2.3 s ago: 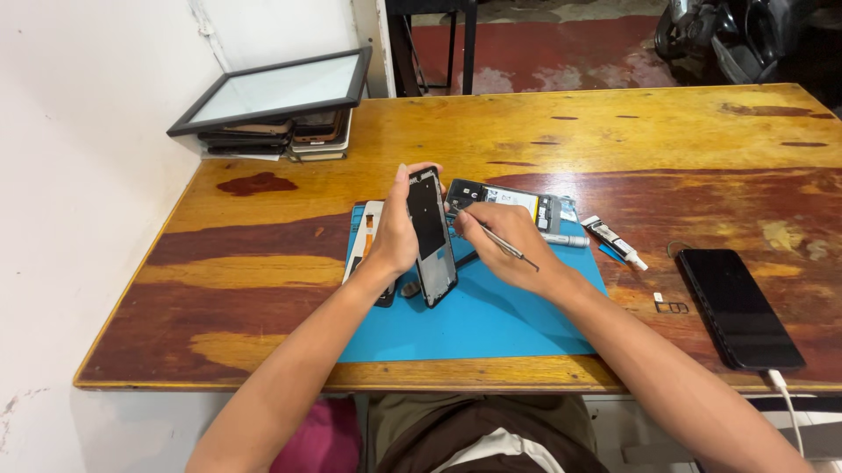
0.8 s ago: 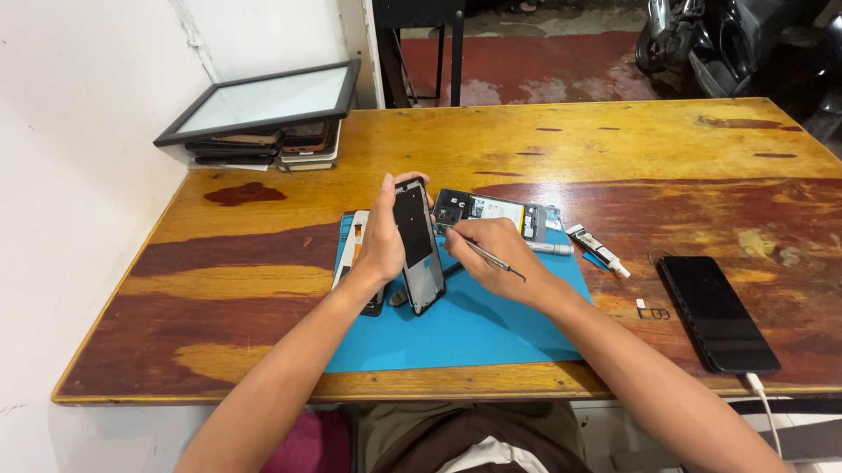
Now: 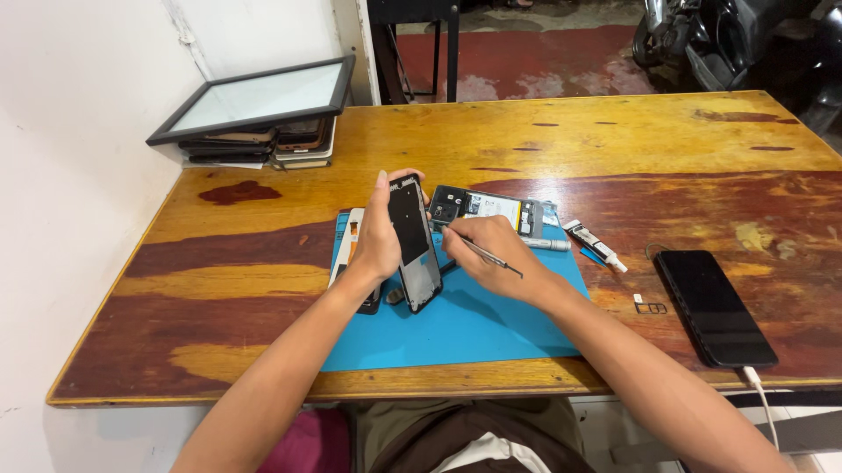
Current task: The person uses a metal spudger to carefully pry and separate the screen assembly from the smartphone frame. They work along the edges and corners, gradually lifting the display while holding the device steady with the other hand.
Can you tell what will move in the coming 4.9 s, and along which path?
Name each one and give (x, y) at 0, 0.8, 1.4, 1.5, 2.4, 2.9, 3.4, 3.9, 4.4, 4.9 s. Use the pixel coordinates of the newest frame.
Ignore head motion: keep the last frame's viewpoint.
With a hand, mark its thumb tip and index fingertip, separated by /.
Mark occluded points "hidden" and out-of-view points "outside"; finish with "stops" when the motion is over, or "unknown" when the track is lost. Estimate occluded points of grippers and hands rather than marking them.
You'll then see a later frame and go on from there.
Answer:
black and silver phone frame: (413, 244) (426, 246) (403, 232) (400, 229) (442, 239) (444, 241) (446, 239) (441, 236) (433, 235) (423, 230)
thin metal spudger: (479, 250) (490, 255) (472, 240) (469, 240) (508, 259) (512, 259) (508, 252) (500, 254) (495, 269) (484, 270)
left hand: (380, 177)/(422, 178) (392, 183)/(433, 182) (366, 164)/(409, 166) (362, 158)/(406, 161) (405, 175)/(439, 180) (406, 178)/(436, 188) (412, 179)/(438, 181) (413, 179)/(442, 174) (402, 175)/(435, 171) (389, 168)/(426, 166)
right hand: (446, 235)/(457, 252) (459, 243)/(474, 258) (438, 233)/(435, 234) (432, 235)/(431, 236) (477, 261)/(479, 269) (488, 268)/(485, 283) (481, 267)/(486, 290) (465, 274)/(469, 298) (457, 291)/(464, 311) (442, 291)/(451, 312)

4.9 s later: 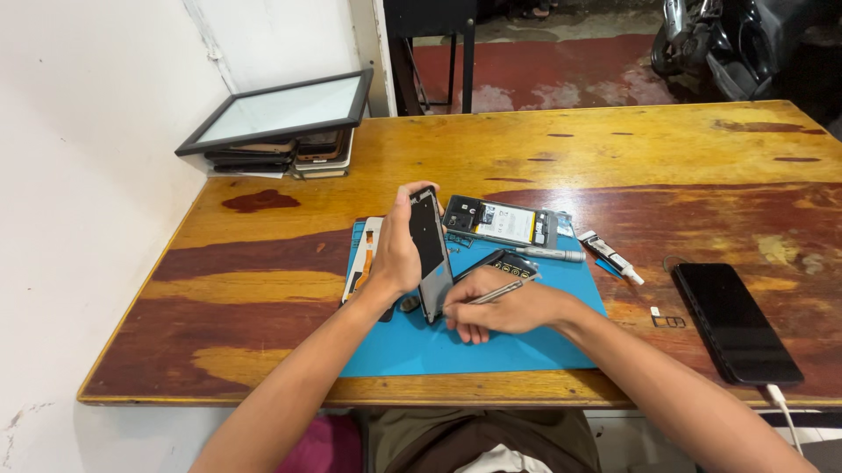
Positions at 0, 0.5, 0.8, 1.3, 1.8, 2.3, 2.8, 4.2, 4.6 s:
black and silver phone frame: (430, 254) (408, 247) (405, 242) (400, 243) (397, 241) (401, 242) (408, 244) (424, 250) (424, 251)
thin metal spudger: (491, 294) (472, 288) (475, 274) (459, 282) (453, 285) (461, 278) (500, 230) (486, 250) (484, 257)
left hand: (398, 193)/(435, 190) (370, 180)/(422, 180) (367, 175)/(421, 175) (362, 177)/(416, 175) (358, 176)/(412, 176) (360, 178)/(416, 175) (371, 179)/(419, 179) (392, 192)/(432, 187) (393, 195)/(429, 187)
right hand: (448, 315)/(457, 335) (434, 313)/(437, 322) (435, 295)/(436, 308) (419, 300)/(419, 315) (413, 305)/(414, 320) (421, 299)/(426, 313) (464, 222)/(459, 223) (447, 227)/(448, 228) (448, 237)/(454, 239)

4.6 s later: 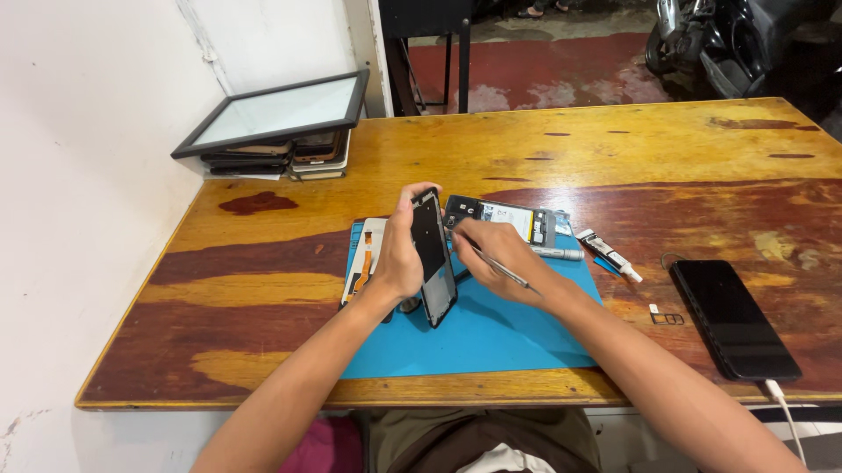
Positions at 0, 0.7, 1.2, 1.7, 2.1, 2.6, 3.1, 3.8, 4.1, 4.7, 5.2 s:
black and silver phone frame: (433, 256) (447, 263) (451, 261) (452, 262) (451, 262) (452, 259) (451, 259) (452, 268) (452, 269) (456, 269) (458, 272)
thin metal spudger: (493, 261) (516, 287) (519, 291) (519, 294) (521, 294) (520, 288) (539, 263) (532, 243) stops
left hand: (403, 200)/(438, 192) (418, 204)/(452, 199) (419, 204)/(454, 200) (419, 203)/(453, 201) (416, 201)/(452, 203) (417, 198)/(451, 199) (409, 185)/(459, 191) (422, 186)/(483, 216) (425, 189)/(483, 217) (432, 187)/(487, 220) (442, 194)/(484, 209)
right hand: (457, 243)/(462, 244) (477, 275)/(482, 276) (479, 278)/(485, 279) (485, 290)/(488, 289) (490, 295)/(498, 297) (489, 298)/(498, 300) (485, 274)/(493, 283) (502, 228)/(489, 207) stops

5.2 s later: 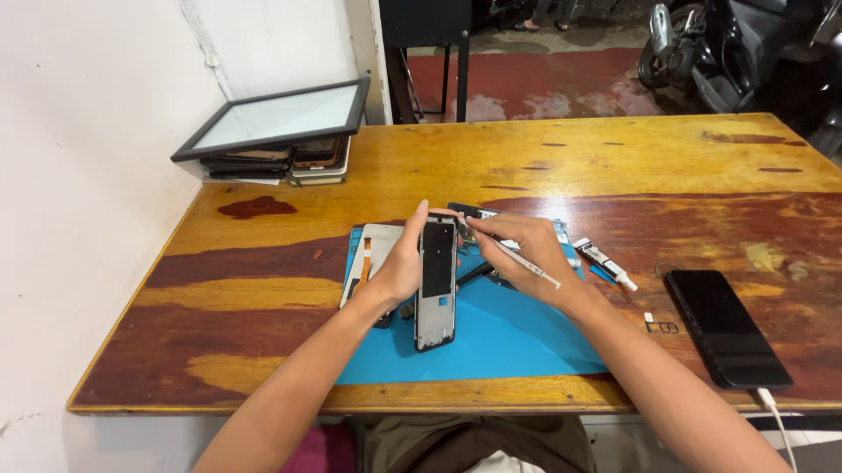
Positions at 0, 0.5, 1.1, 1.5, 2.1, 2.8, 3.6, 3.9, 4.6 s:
black and silver phone frame: (437, 281) (426, 283) (427, 276) (433, 282) (429, 287) (410, 271) stops
thin metal spudger: (513, 256) (492, 277) (512, 245) (490, 253) (481, 249) (457, 285) (458, 275) (453, 281) (453, 282)
left hand: (421, 203)/(463, 218) (411, 206)/(447, 223) (402, 195)/(453, 208) (403, 196)/(454, 229) (409, 206)/(451, 242) (380, 194)/(440, 205) stops
right hand: (479, 239)/(468, 219) (458, 260)/(450, 239) (481, 235)/(473, 224) (468, 246)/(455, 213) (458, 242)/(439, 217) (433, 286)/(407, 281) (432, 279)/(411, 269) (429, 284)/(406, 278) (426, 287)/(404, 277)

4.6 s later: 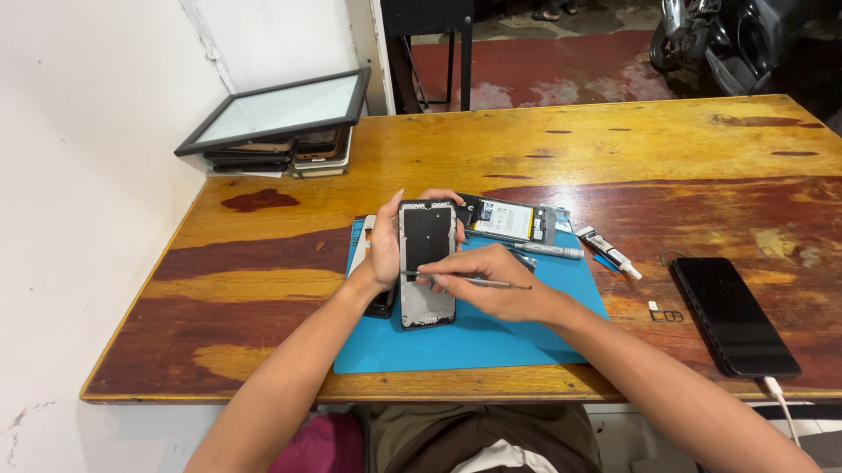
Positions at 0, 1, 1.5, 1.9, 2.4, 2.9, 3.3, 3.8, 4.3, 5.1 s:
black and silver phone frame: (428, 263) (422, 262) (425, 261) (425, 260) (426, 260) (429, 261) (436, 258) (443, 257) (446, 259) (432, 249)
thin metal spudger: (467, 279) (466, 316) (463, 312) (458, 299) (466, 297) (468, 286) (516, 255) (511, 268) (508, 268) (488, 268)
left hand: (397, 189)/(457, 202) (394, 187)/(453, 199) (396, 186)/(454, 199) (398, 184)/(456, 198) (399, 184)/(456, 198) (404, 181)/(457, 199) (408, 179)/(449, 199) (404, 182)/(425, 194) (411, 184)/(422, 199) (392, 179)/(450, 184)
right hand: (442, 283)/(421, 273) (439, 316)/(405, 291) (439, 315)/(410, 296) (441, 302)/(412, 285) (440, 297)/(413, 284) (442, 286)/(421, 280) (478, 237)/(458, 265) (465, 278)/(460, 280) (464, 276)/(462, 279) (460, 260)/(439, 248)

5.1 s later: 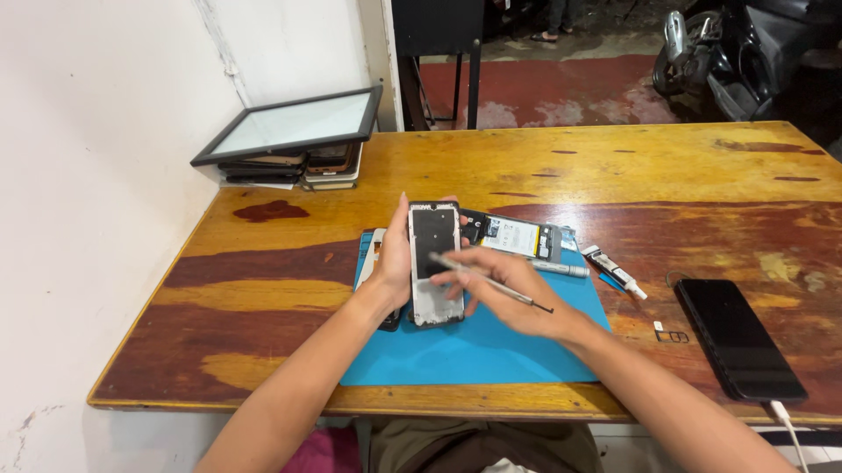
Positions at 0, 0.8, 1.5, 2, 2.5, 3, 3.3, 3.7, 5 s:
black and silver phone frame: (437, 263) (430, 262) (431, 264) (423, 263) stops
thin metal spudger: (491, 282) (476, 299) (470, 303) (467, 312) (463, 318) (460, 314) (464, 303) (462, 303) (468, 294)
right hand: (464, 275)/(444, 262) (440, 295)/(422, 287) (440, 301)/(423, 292) (435, 314)/(420, 314) (438, 330)/(424, 327) (430, 324)/(415, 324) (428, 306)/(412, 311) (429, 302)/(411, 307) (430, 289)/(411, 290)

